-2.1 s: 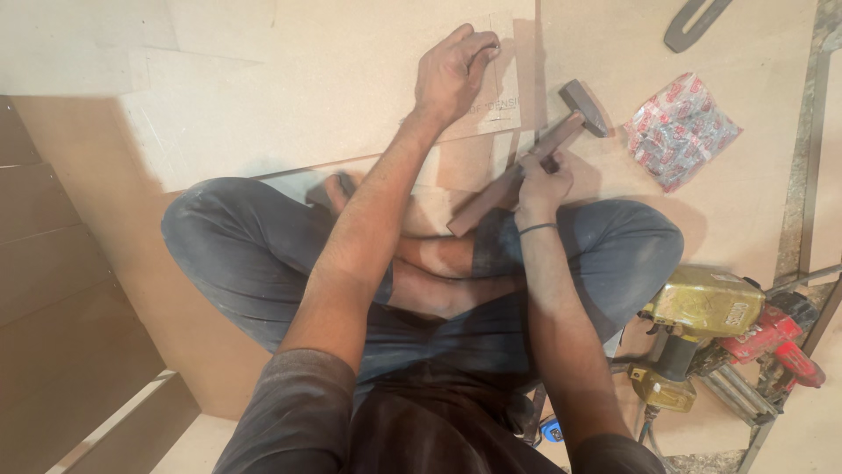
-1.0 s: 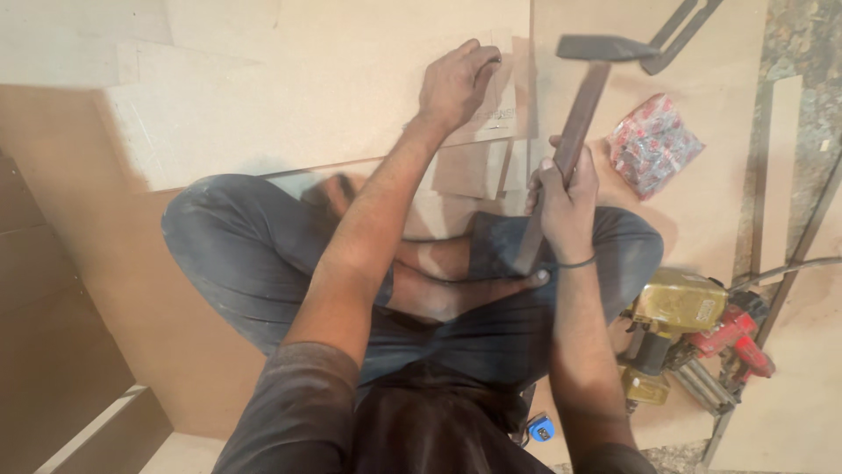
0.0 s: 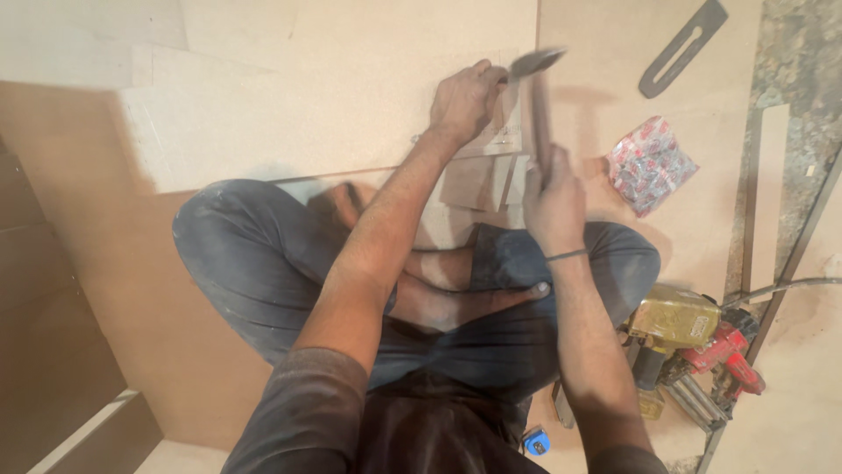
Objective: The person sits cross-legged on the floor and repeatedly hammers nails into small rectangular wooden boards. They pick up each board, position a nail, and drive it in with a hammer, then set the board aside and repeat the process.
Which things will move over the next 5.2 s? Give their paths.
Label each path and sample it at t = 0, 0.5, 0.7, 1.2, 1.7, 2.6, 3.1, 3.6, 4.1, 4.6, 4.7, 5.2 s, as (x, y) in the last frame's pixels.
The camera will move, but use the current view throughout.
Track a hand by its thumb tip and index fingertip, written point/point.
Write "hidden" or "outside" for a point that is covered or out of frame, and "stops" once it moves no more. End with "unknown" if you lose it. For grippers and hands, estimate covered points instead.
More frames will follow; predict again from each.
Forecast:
wooden-handled hammer: (541, 121) (558, 141) (550, 148) (541, 155) (565, 144) (532, 167) (524, 185) (539, 179) (537, 176) (537, 161) (525, 163) (548, 190)
left hand: (498, 85)/(503, 76) (495, 95)/(499, 87) (477, 106)/(477, 99) (476, 105)/(477, 100) (475, 105)/(476, 103) (474, 106)/(474, 103) (475, 105)/(474, 103) (476, 104)/(475, 102) (474, 105)/(473, 103) (473, 107)/(475, 102) (473, 106)/(472, 104) (434, 115)/(441, 133)
right hand: (533, 167)/(548, 146) (540, 175)/(555, 155) (539, 175)/(551, 156) (535, 180)/(548, 163) (543, 180)/(557, 161) (524, 185)/(537, 169) (515, 179)/(508, 179) (518, 176)/(510, 177) (527, 191)/(536, 178) (528, 179)/(542, 156) (524, 183)/(539, 159) (543, 165)/(539, 170)

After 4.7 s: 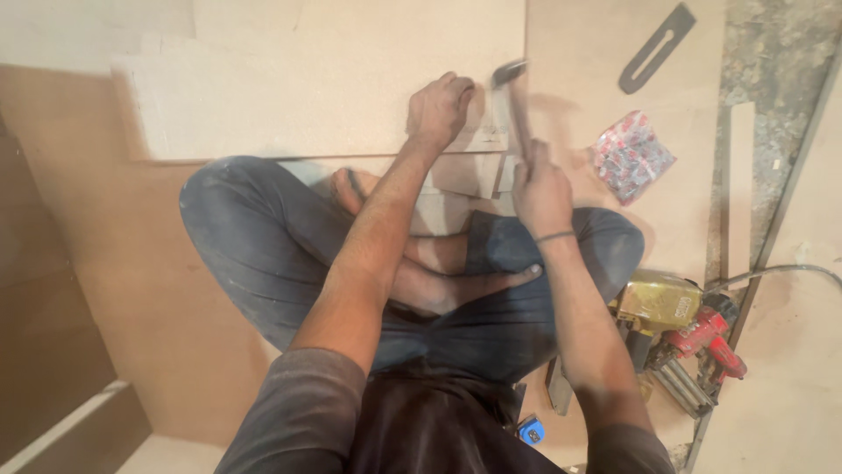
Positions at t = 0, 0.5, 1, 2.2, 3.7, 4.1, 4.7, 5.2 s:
wooden-handled hammer: (521, 124) (544, 158) (540, 143) stops
rectangular MDF board with printed logo: (322, 111) (322, 111) (320, 103) (402, 109) (402, 129) (331, 127) (346, 124) (348, 119)
left hand: (470, 92)/(469, 91) (433, 98)/(440, 117) (430, 156)/(444, 165) (429, 136)/(442, 142) (376, 43)/(400, 89) (348, 65)/(372, 106) (378, 134)/(392, 126) (430, 157)/(447, 153)
right hand: (518, 161)/(532, 138) (536, 152)/(532, 158) (425, 95)/(451, 39) (497, 139)/(523, 120) (478, 140)/(461, 118) (379, 191)/(380, 195) (456, 172)/(455, 142) (454, 200)/(467, 191)

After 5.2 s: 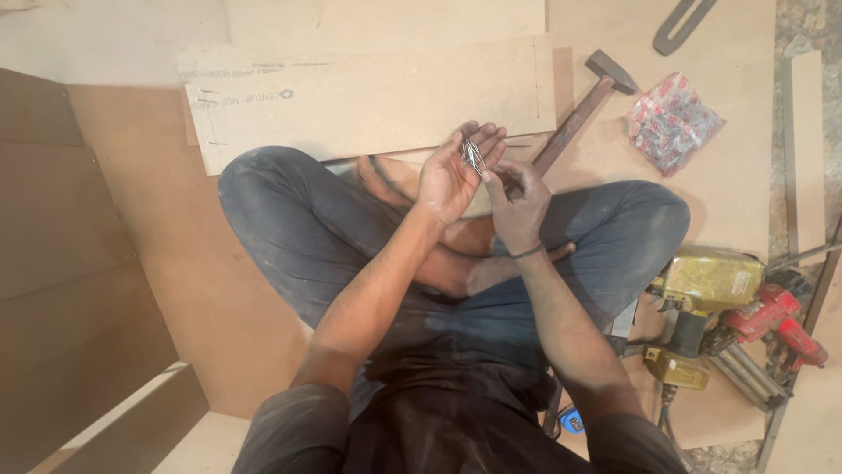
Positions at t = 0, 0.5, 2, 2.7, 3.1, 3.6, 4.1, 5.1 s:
wooden-handled hammer: (576, 121) (576, 121) (576, 121) (576, 121) (576, 121) (576, 121) (576, 121) (606, 107)
left hand: (457, 132)/(474, 126) (456, 136)/(477, 133) (488, 89)/(488, 88) (512, 72)/(514, 71) (522, 69)/(522, 66) stops
right hand: (484, 175)/(497, 165) (481, 169)/(486, 165) (517, 154)/(553, 123) (507, 165)/(538, 137) (509, 166)/(537, 138) (509, 165)/(537, 137) (507, 164)/(537, 137) (581, 151)/(593, 134)

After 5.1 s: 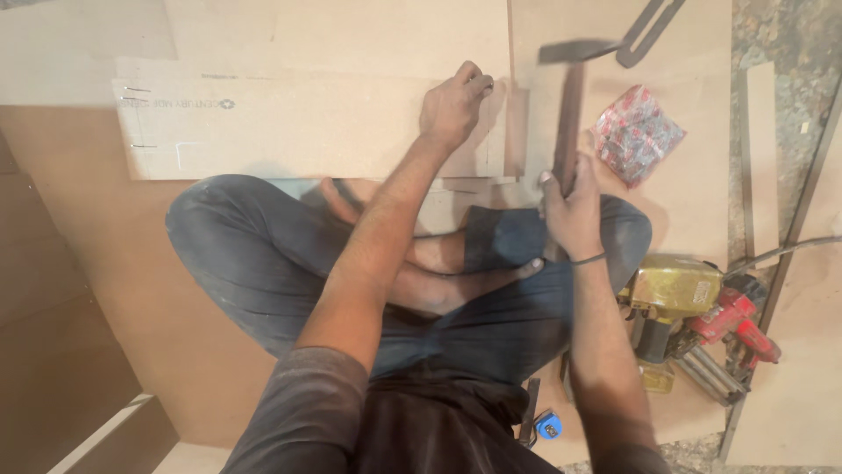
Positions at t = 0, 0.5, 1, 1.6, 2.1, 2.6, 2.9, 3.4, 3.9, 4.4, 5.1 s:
wooden-handled hammer: (568, 132) (539, 124) (517, 139) (522, 143) (529, 132) (538, 126) (516, 132) (526, 133) (506, 142) (516, 181) (513, 169)
left hand: (481, 88)/(488, 87) (487, 89)/(488, 88) (483, 92)/(485, 90) (461, 110)/(458, 102) (455, 110)/(451, 104) (455, 113)/(451, 109) (455, 110)/(450, 107) (453, 113)/(449, 111) (455, 114)/(450, 113) (405, 114)/(421, 106) (421, 114)/(440, 94)
right hand: (546, 175)/(557, 158) (523, 177)/(538, 154) (514, 186)/(530, 161) (515, 189)/(529, 165) (522, 177)/(538, 150) (530, 179)/(547, 152) (510, 176)/(524, 153) (511, 185)/(528, 161) (502, 189)/(513, 170) (501, 199)/(498, 195) (481, 197)/(491, 186)

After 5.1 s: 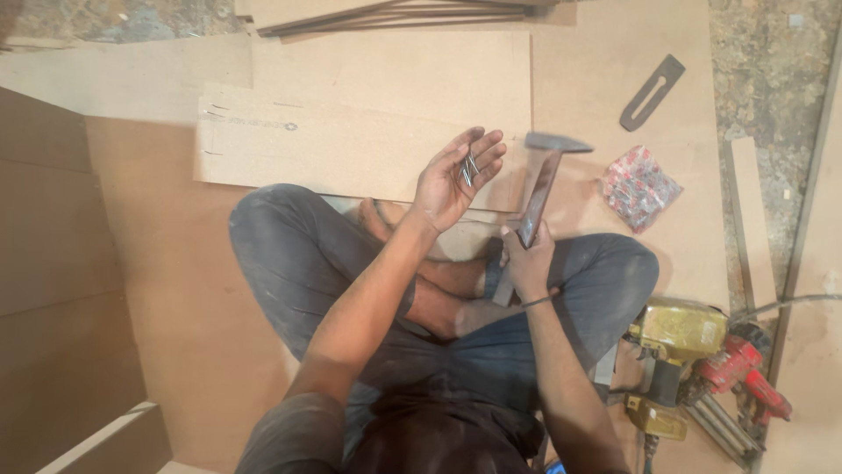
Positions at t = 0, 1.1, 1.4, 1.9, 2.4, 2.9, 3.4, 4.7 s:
wooden-handled hammer: (537, 203) (571, 187) (558, 191) (565, 204) (553, 205) (552, 204) (559, 203) (540, 190)
left hand: (463, 145)/(480, 131) (510, 209)/(511, 207) (503, 192)/(503, 189) (510, 151)/(513, 149) stops
right hand: (506, 226)/(515, 217) (517, 212)/(539, 202) (516, 214)/(533, 205) (525, 212)/(540, 211) (516, 215)/(531, 212) (515, 215)/(529, 213) (521, 220)/(534, 218) (535, 234)/(550, 212)

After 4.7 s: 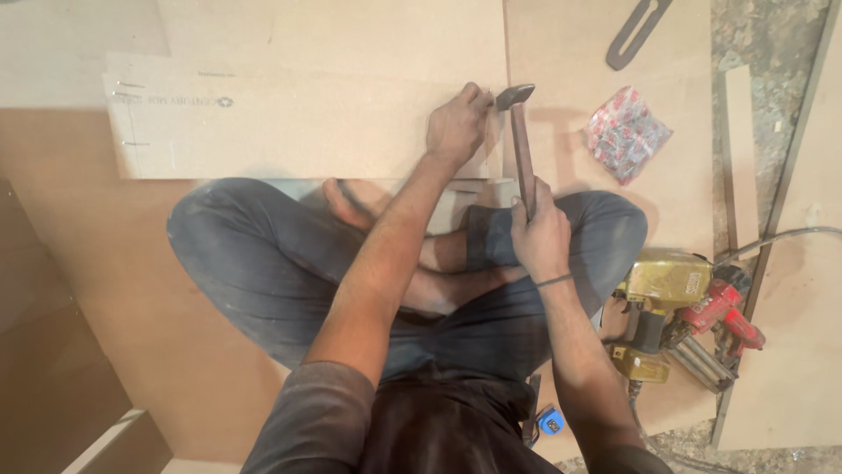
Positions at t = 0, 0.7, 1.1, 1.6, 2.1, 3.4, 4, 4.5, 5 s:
wooden-handled hammer: (522, 150) (523, 152) (528, 145) (540, 137) (520, 141) (528, 155) (538, 162) (556, 159) (551, 168)
left hand: (486, 109)/(491, 97) (488, 108)/(491, 102) (454, 124)/(452, 119) (455, 125)/(452, 121) (455, 123)/(452, 118) (453, 120)/(450, 116) (452, 127)/(449, 123) stops
right hand: (519, 199)/(534, 174) (520, 199)/(536, 173) (521, 195)/(535, 169) (523, 196)/(539, 172) (524, 188)/(536, 169) (523, 191)/(532, 182) (527, 197)/(529, 192) (545, 181)/(537, 178) (543, 186)/(536, 183)

